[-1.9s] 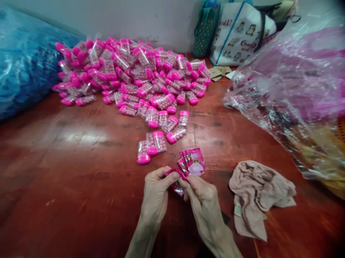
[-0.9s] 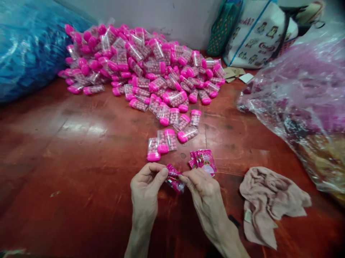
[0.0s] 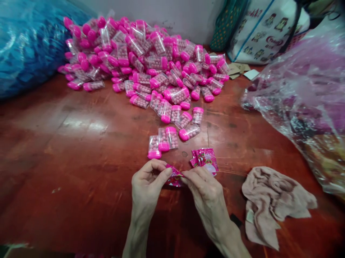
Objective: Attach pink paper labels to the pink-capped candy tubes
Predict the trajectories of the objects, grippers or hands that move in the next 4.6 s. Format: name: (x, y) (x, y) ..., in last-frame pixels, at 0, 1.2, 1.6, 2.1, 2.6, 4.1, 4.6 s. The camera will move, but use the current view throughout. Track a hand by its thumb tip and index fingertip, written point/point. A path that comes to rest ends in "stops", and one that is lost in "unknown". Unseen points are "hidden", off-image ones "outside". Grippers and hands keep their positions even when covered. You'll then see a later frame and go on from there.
pink printed label sleeve: (174, 176) (154, 170) (156, 168) (162, 167) (158, 171) (166, 173) (168, 175)
pink-capped clear candy tube: (190, 133) (189, 140) (180, 172) (184, 177) (184, 188) (186, 190) (193, 195)
left hand: (170, 169)/(166, 172) (140, 162)/(141, 164) (143, 163)/(145, 163) (154, 162)/(150, 158) (170, 168)/(177, 167) (182, 184)/(191, 176) (186, 185)/(199, 182)
right hand: (186, 178)/(179, 176) (188, 148)/(190, 143) (181, 179)/(181, 170) (184, 182)/(184, 171) (186, 194)/(185, 184) (188, 206)/(179, 193) (192, 207)/(181, 206)

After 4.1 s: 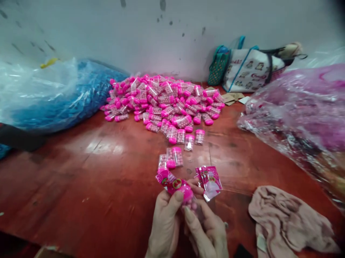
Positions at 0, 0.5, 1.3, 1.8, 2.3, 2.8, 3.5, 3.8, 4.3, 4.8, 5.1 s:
pink printed label sleeve: (171, 182) (172, 182) (165, 185) (172, 180) (170, 186) (158, 178) (185, 191) (182, 196) (180, 205) (184, 210) (183, 203)
pink-capped clear candy tube: (188, 199) (192, 201) (186, 208) (189, 202) (188, 210) (190, 201) (190, 197) stops
left hand: (183, 189)/(190, 185) (185, 189)/(196, 189) (170, 187)/(193, 192) (183, 191)/(195, 191) (177, 193)/(194, 188) (156, 173)/(166, 167) (164, 180)/(178, 175) (174, 190)/(174, 187) (173, 196)/(173, 196) (175, 206)/(179, 207) (171, 193)/(173, 187)
right hand: (189, 210)/(183, 203) (191, 211)/(183, 211) (186, 219)/(181, 204) (185, 212)/(179, 200) (185, 219)/(181, 213) (190, 215)/(194, 201) (201, 196)/(192, 185) (199, 199)/(188, 188) (197, 202)/(185, 196) (199, 200)/(191, 200) (199, 201)/(190, 193)

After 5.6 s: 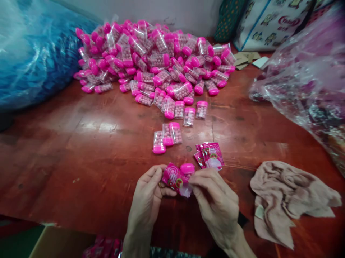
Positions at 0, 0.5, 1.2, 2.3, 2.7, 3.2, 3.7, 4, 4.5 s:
pink printed label sleeve: (177, 180) (176, 189) (171, 189) (169, 200) (169, 197) (167, 199) (170, 201) (169, 198) (158, 184)
pink-capped clear candy tube: (188, 173) (188, 173) (188, 173) (198, 200) (200, 195) (197, 198) (199, 201) (197, 199) (197, 184)
left hand: (165, 170)/(168, 169) (174, 186)/(173, 176) (166, 189)/(167, 183) (164, 192)/(169, 187) (168, 193)/(172, 186) (171, 193)/(176, 187) (173, 195)/(180, 189) (172, 193)/(177, 187) (160, 181)/(160, 174)
right hand: (196, 183)/(188, 185) (193, 183)/(187, 185) (200, 185)/(195, 173) (196, 213)/(184, 191) (195, 204)/(185, 187) (194, 200)/(183, 186) (195, 204)/(182, 192) (191, 202)/(181, 188) (198, 190)/(197, 173)

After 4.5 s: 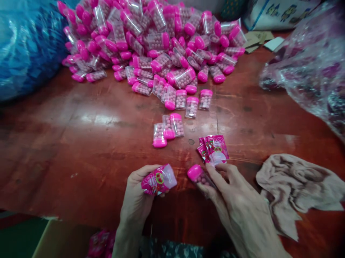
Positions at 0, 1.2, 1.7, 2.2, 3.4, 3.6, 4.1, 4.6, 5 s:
pink printed label sleeve: (159, 180) (186, 214) (173, 211) (167, 203) (173, 196) (180, 183) (179, 176) (182, 173) (184, 172)
pink-capped clear candy tube: (201, 179) (203, 182) (203, 182) (204, 184) (207, 198) (213, 193) (205, 198) (202, 196) (202, 195)
left hand: (161, 176)/(161, 169) (187, 204)/(192, 197) (177, 204)/(177, 195) (173, 196)/(168, 188) (178, 189)/(176, 180) (154, 187)/(174, 171) (188, 184)/(195, 176) (189, 189)/(198, 178) (199, 193)/(206, 182)
right hand: (202, 185)/(200, 167) (201, 198)/(193, 191) (223, 181)/(216, 173) (198, 190)/(200, 177) (198, 212)/(190, 191) (200, 203)/(196, 180) (193, 202)/(190, 194) (192, 204)/(187, 194) (191, 203)/(189, 208)

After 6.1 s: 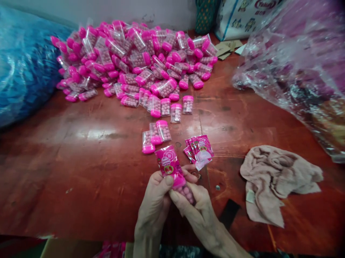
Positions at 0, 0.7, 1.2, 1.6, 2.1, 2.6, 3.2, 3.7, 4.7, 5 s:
pink printed label sleeve: (169, 165) (173, 165) (169, 169) (175, 162) (179, 160) (186, 161) (199, 171) (214, 170) (196, 159) (194, 154)
pink-capped clear candy tube: (183, 190) (188, 190) (186, 192) (188, 189) (181, 187) (182, 184) (184, 189) (187, 186) (181, 177) (188, 177)
left hand: (174, 174)/(186, 175) (179, 178)/(192, 178) (177, 182)/(188, 181) (174, 176)/(186, 173) (176, 178)/(183, 172) (192, 184)/(191, 182) (200, 195)/(197, 196) (193, 189)/(193, 187) (187, 175)/(187, 180) (187, 171)/(190, 180)
right hand: (173, 193)/(176, 205) (176, 194)/(179, 204) (174, 196)/(174, 201) (176, 187)/(175, 192) (190, 185)/(190, 169) (196, 181)/(193, 177) (186, 186)/(184, 183) (196, 177)/(193, 174) (188, 175)/(182, 179) (199, 168)/(196, 181)

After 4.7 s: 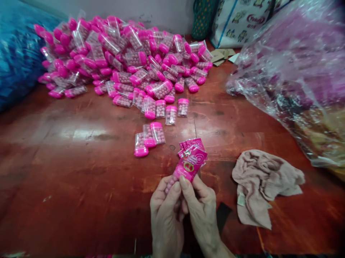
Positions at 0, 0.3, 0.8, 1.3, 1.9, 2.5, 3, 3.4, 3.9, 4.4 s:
pink printed label sleeve: (191, 163) (189, 157) (188, 159) (188, 163) (186, 164) (181, 163) (181, 162) (179, 165) (175, 164) (172, 164)
pink-capped clear candy tube: (175, 181) (183, 182) (183, 186) (183, 193) (182, 195) (178, 192) (180, 191) (182, 192) (177, 191) (174, 189)
left hand: (181, 180)/(181, 185) (182, 176)/(185, 185) (180, 182)/(187, 191) (185, 186)/(185, 197) (186, 188)/(187, 201) (178, 185)/(180, 201) (183, 185)/(184, 196) (187, 187)/(188, 197) (182, 186)/(180, 197) (180, 186)/(179, 195)
right hand: (182, 180)/(176, 183) (194, 173)/(191, 186) (199, 183)/(193, 175) (205, 190)/(192, 187) (202, 192)/(189, 186) (200, 184)/(192, 178) (194, 188)/(187, 179) (191, 185)/(186, 188) (188, 183)/(183, 192) (183, 184)/(181, 189)

